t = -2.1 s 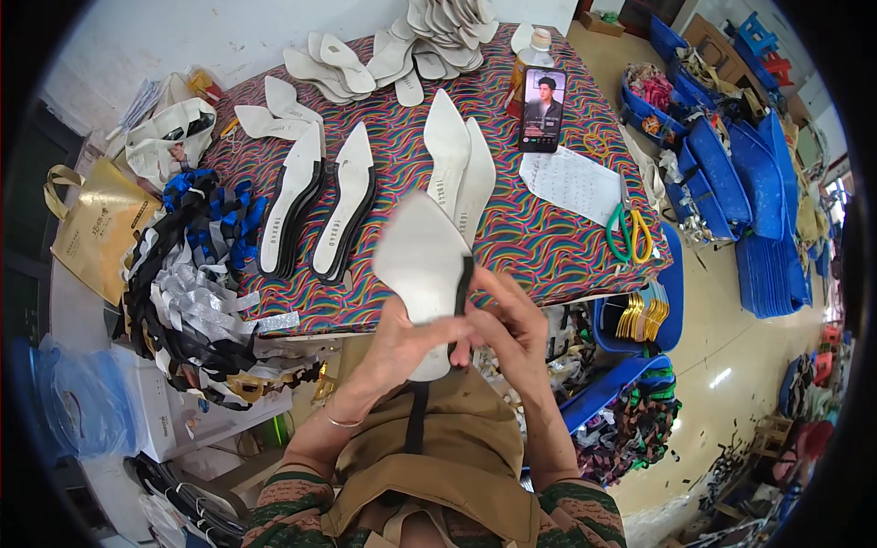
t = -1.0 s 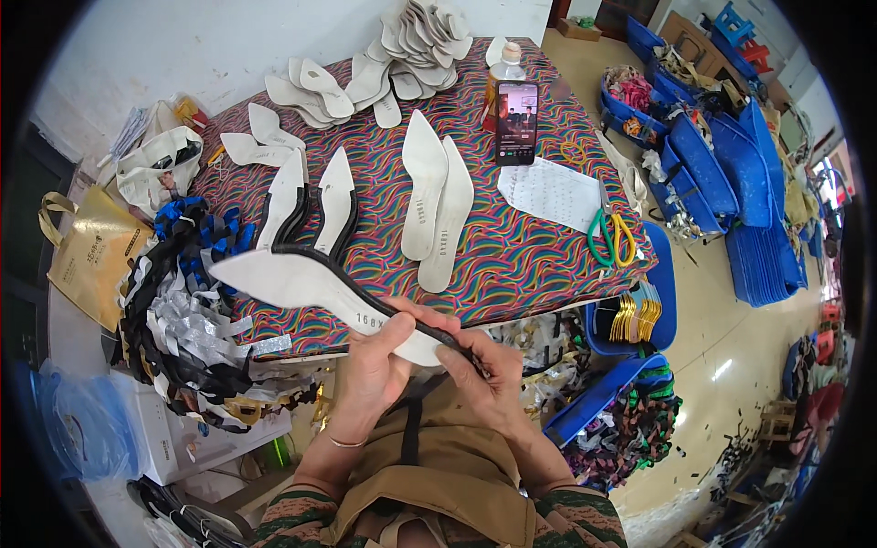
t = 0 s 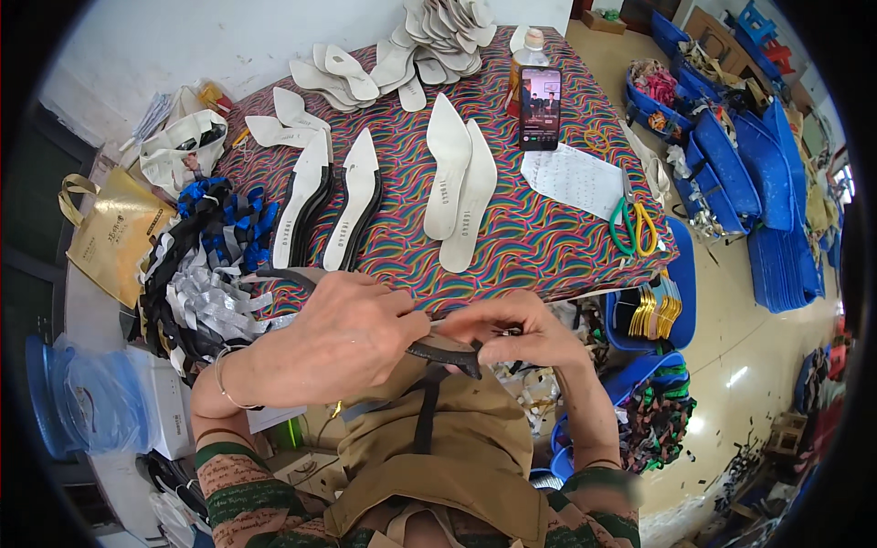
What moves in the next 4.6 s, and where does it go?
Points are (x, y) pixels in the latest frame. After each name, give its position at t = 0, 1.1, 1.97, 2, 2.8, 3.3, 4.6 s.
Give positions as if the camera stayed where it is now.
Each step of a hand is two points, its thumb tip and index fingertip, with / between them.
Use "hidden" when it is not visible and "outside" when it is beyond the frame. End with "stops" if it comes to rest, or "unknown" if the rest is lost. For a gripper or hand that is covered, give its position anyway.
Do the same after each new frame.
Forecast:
white pointed insole: (312, 284) (427, 339) (426, 318) (420, 313) (285, 321) (279, 358) (302, 347)
black edging strip: (441, 355) (410, 250) (393, 202) (381, 199) (221, 199) (218, 295) (225, 263)
small thread snips: (504, 332) (500, 354) (483, 329) (483, 328) (464, 369) hidden (397, 395)
left hand: (387, 348)/(417, 322) (431, 287)/(460, 284) (453, 323)/(467, 288) (449, 320)/(464, 290) (292, 291)/(305, 296) (261, 326)/(273, 329) (313, 333)/(325, 327)
right hand: (474, 357)/(460, 340) (458, 353)/(457, 343) (451, 329)/(454, 320) (448, 328)/(449, 316) (437, 383)/(425, 371) (367, 370)/(355, 380) (398, 364)/(391, 361)

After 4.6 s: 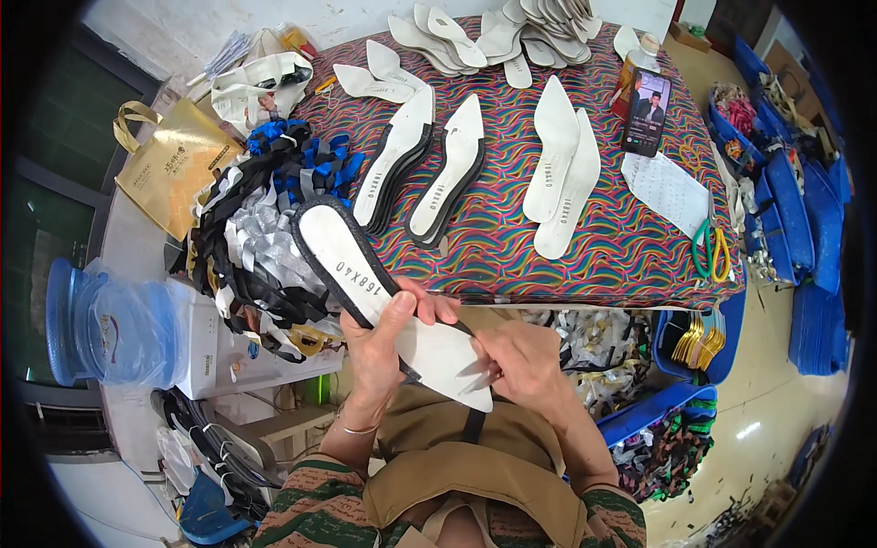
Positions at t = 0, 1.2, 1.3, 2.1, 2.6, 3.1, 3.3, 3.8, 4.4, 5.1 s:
white pointed insole: (391, 308) (520, 314) (530, 319) (548, 320) (551, 315) (524, 340) (475, 326) (450, 154) (461, 163) (458, 167)
black edging strip: (314, 201) (540, 229) (550, 246) (598, 226) (582, 244) (582, 266) (553, 269) (427, 236) (455, 208) (444, 225)
long black edging strip: hidden hidden hidden hidden hidden hidden hidden (489, 359) (483, 358) (571, 367)
small thread snips: (478, 375) hidden hidden (611, 235) (631, 256) (624, 274) (590, 287) (596, 329) hidden hidden
left hand: (408, 295)/(420, 291) (536, 322)/(539, 315) (541, 333)/(543, 324) (545, 307)/(568, 333) (554, 282)/(583, 306) (537, 303)/(551, 309) (520, 301)/(542, 271) (449, 183)/(423, 161) (469, 217)/(465, 183) (575, 343)/(570, 361)
right hand: (484, 342)/(483, 338) (576, 254)/(573, 280) (573, 236)/(574, 258) (605, 227)/(572, 231) (601, 252)/(593, 255) (598, 268)/(591, 285) (575, 275)/(564, 301) (587, 320)/(573, 344) (543, 329)/(536, 336) (565, 395)/(561, 381)

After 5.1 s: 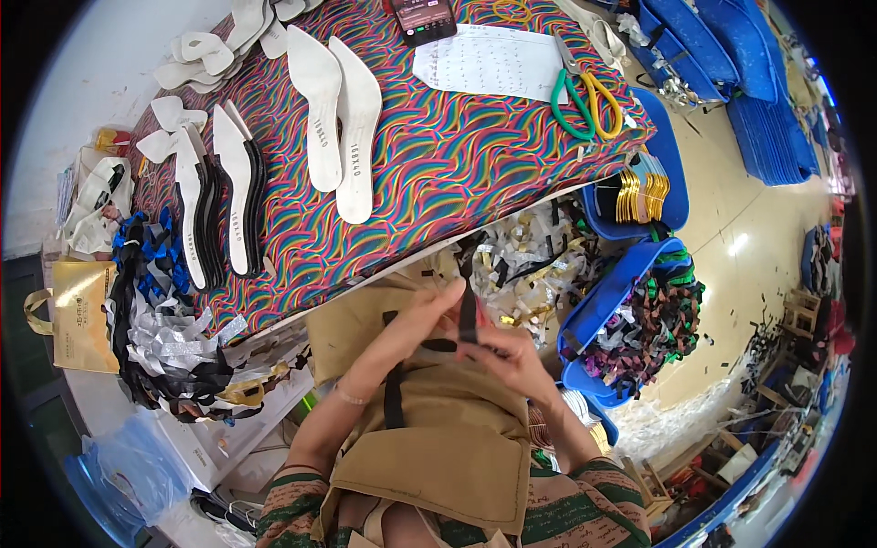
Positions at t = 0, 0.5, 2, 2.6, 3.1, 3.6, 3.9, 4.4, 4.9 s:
short black strip: hidden (537, 268) (660, 237) (646, 171) (605, 115) stops
long black edging strip: (466, 315) (469, 313) (420, 311) (423, 323) (429, 333) (450, 310) (449, 297) (524, 286) (506, 275)
small thread snips: hidden hidden hidden (698, 207) (648, 226) (604, 242) (582, 250) (551, 248) hidden
left hand: (458, 287)/(468, 305) (481, 350)/(463, 348) (369, 347)/(378, 323) (415, 370)/(409, 349) (396, 381)/(400, 372) (365, 379)/(363, 376) (334, 335)/(337, 333) (525, 322)/(510, 260) (488, 304)/(506, 291)
right hand: (470, 351)/(457, 338) (504, 278)/(498, 279) (673, 241)/(673, 231) (669, 200)/(668, 169) (514, 283)/(507, 267) (531, 257)/(528, 248) (562, 261)/(558, 255) (539, 268)/(538, 262) (532, 260)/(536, 235)

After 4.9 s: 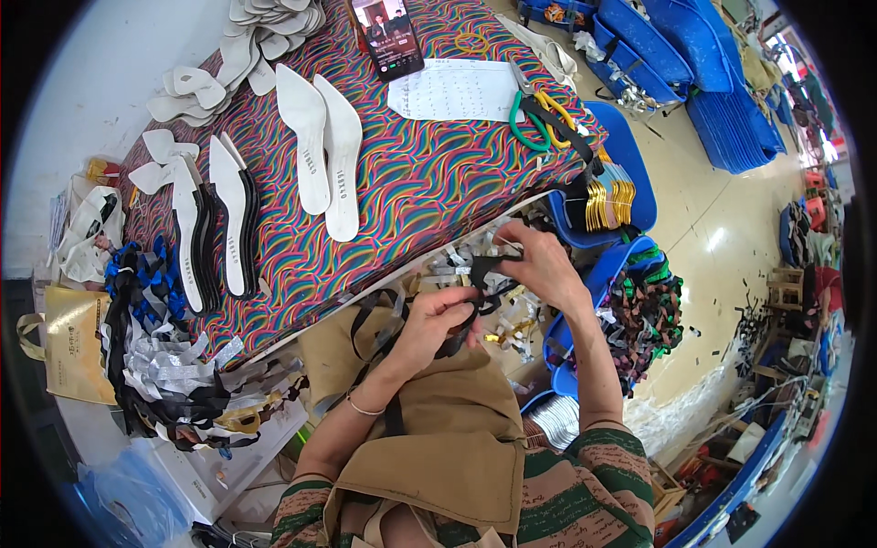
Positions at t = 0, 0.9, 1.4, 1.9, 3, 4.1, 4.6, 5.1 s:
long black edging strip: (482, 278) (475, 293) (637, 265) (475, 283) (390, 277) (379, 262) (449, 264) (455, 274)
small thread snips: hidden hidden (665, 259) (530, 312) (505, 311) hidden (587, 241) (501, 272)
left hand: (468, 305)/(484, 293) (390, 313)/(399, 330) (428, 326)/(419, 311) (460, 269)/(480, 265) (320, 220)/(316, 215) (203, 284)/(213, 273) (232, 292)/(247, 301) (443, 302)/(442, 274)
right hand: (504, 262)/(506, 239) (570, 273)/(570, 272) (649, 253)/(644, 258) (493, 317)/(492, 302) (486, 316)/(486, 309) (555, 241)/(556, 233) (553, 252)/(552, 242) (500, 281)/(473, 257)

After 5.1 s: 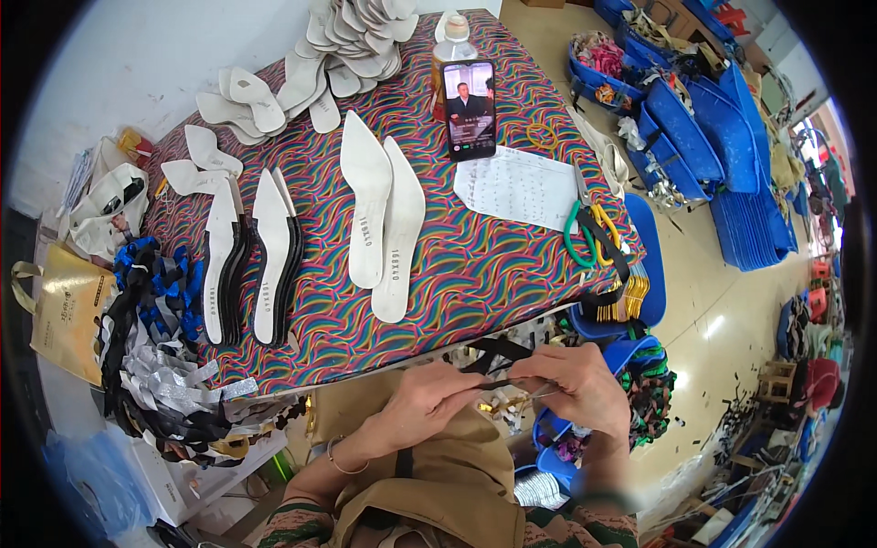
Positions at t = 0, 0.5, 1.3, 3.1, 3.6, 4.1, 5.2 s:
white pointed insole: (369, 196) (369, 196) (369, 196) (328, 264) (376, 333) (379, 349) (372, 328)
long black edging strip: (493, 381) (493, 390) (465, 331) (422, 299) (424, 320) (421, 328) (413, 324)
small thread snips: (537, 389) (500, 419) (445, 455) (442, 283) (472, 341) (469, 342) (450, 364)
left hand: (475, 401)/(480, 377) (470, 411)/(465, 413) (457, 329)/(476, 325) (352, 300)/(343, 257) (373, 320)/(406, 324) (387, 337)/(398, 332) (380, 310)/(393, 305)
right hand: (533, 395)/(517, 373) (531, 374)/(529, 364) (461, 442)/(456, 433) (415, 275)/(412, 265) (434, 331)/(432, 321) (433, 335)/(423, 319) (421, 359)/(419, 363)

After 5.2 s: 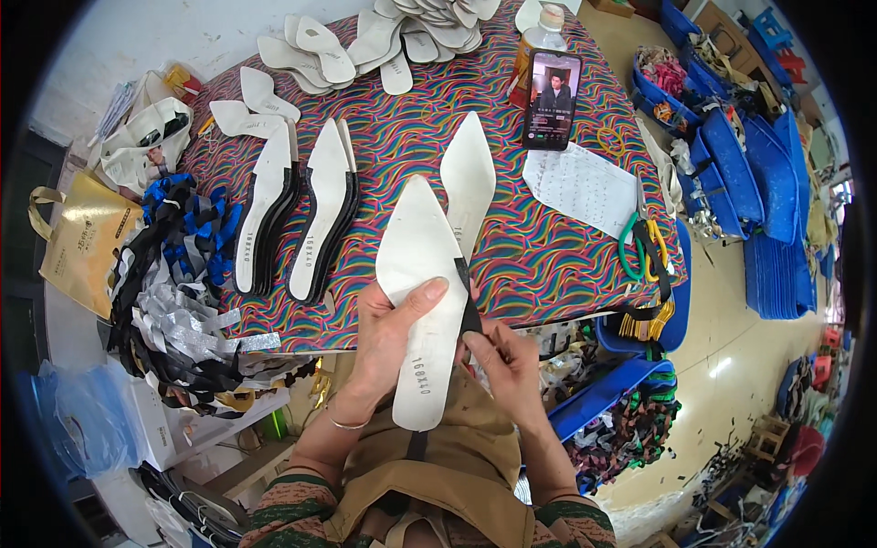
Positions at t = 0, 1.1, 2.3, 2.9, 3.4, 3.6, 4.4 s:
white pointed insole: (428, 301) (414, 257) (416, 241) (377, 255) (378, 272) (378, 293) (413, 457)
long black edging strip: (469, 304) (447, 254) (453, 250) (408, 241) (411, 269) (415, 295) (470, 465)
small thread snips: (496, 351) (475, 395) (480, 363) (472, 399) (507, 375) (511, 377) (571, 463)
left hand: (443, 284)/(453, 280) (441, 292)/(461, 297) (471, 277)/(473, 262) (411, 246)/(423, 239) (438, 283)/(445, 270) (453, 325)/(459, 312) (433, 483)/(435, 436)
right hand: (467, 341)/(464, 344) (463, 365)/(464, 354) (458, 360)/(478, 312) (478, 385)/(485, 357) (472, 358)/(479, 345) (480, 361)/(481, 350) (527, 494)/(519, 459)

